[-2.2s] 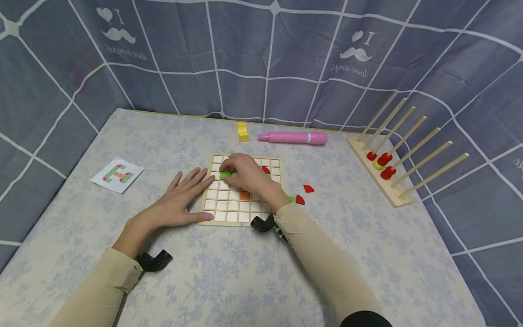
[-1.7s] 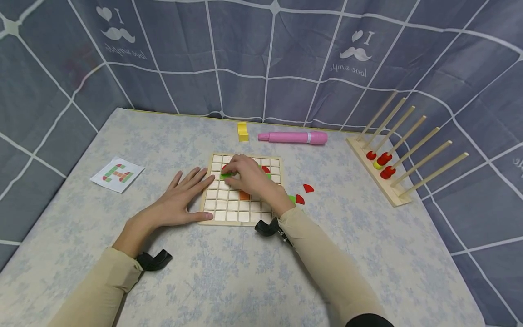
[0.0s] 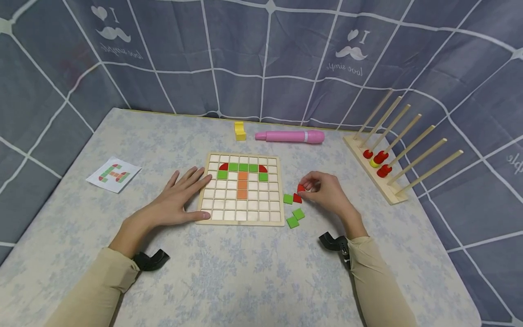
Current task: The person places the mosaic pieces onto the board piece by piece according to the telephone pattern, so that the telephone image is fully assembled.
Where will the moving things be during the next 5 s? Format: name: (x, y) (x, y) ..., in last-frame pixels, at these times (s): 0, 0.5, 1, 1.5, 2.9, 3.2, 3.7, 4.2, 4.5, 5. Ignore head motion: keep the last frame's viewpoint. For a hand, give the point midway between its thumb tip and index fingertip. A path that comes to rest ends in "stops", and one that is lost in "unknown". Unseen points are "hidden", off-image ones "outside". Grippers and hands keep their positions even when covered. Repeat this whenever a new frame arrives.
red quarter-circle tile: (302, 188) (276, 187) (253, 192) stops
red quarter-circle tile: (297, 199) (297, 199) (297, 199) (297, 199) (297, 196) (297, 196) (294, 190) (257, 182) (228, 188) (231, 192)
right hand: (298, 190) (275, 187) (251, 193) (249, 192) (290, 198) (291, 198) (290, 190) (252, 182) (222, 188) (221, 192)

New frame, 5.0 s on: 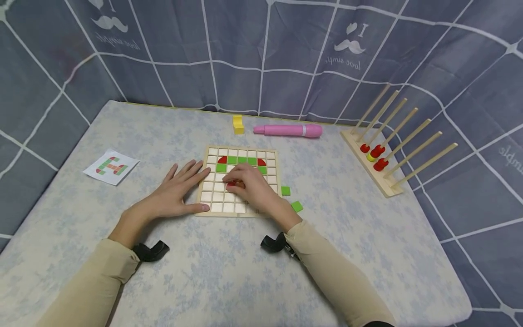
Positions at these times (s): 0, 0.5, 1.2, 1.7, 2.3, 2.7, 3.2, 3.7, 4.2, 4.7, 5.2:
green square tile: (285, 191) (285, 191) (285, 191) (286, 192) (271, 189) (255, 198) (252, 198) stops
right hand: (220, 185) (225, 189) (282, 189) (282, 192) (267, 192) (251, 200) (249, 202) (250, 197) (257, 195) (291, 201) (294, 206)

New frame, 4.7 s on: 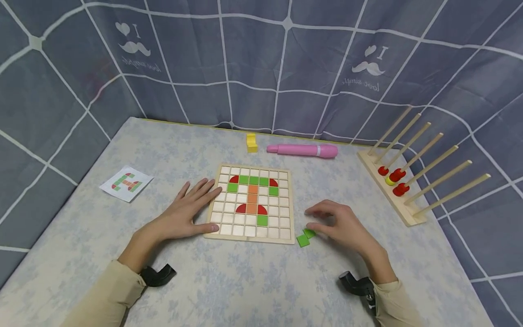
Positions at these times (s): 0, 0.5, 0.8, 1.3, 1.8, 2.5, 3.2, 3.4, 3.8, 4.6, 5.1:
green square tile: (309, 233) (308, 228) (304, 214) (262, 217) (251, 220) stops
green square tile: (303, 241) (303, 241) (303, 241) (303, 241) (303, 241) (303, 241) (303, 241) (302, 239) (301, 236) (256, 216) (238, 219)
right hand: (304, 223) (307, 229) (303, 219) (261, 219) (246, 221) (254, 224) (292, 235) (295, 238) (297, 239) (252, 220) (234, 222)

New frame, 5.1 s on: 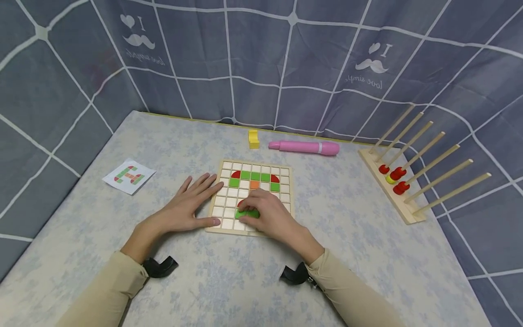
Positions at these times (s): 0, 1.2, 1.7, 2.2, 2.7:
right hand: (236, 216) (237, 213) (251, 206) (252, 206) (274, 190)

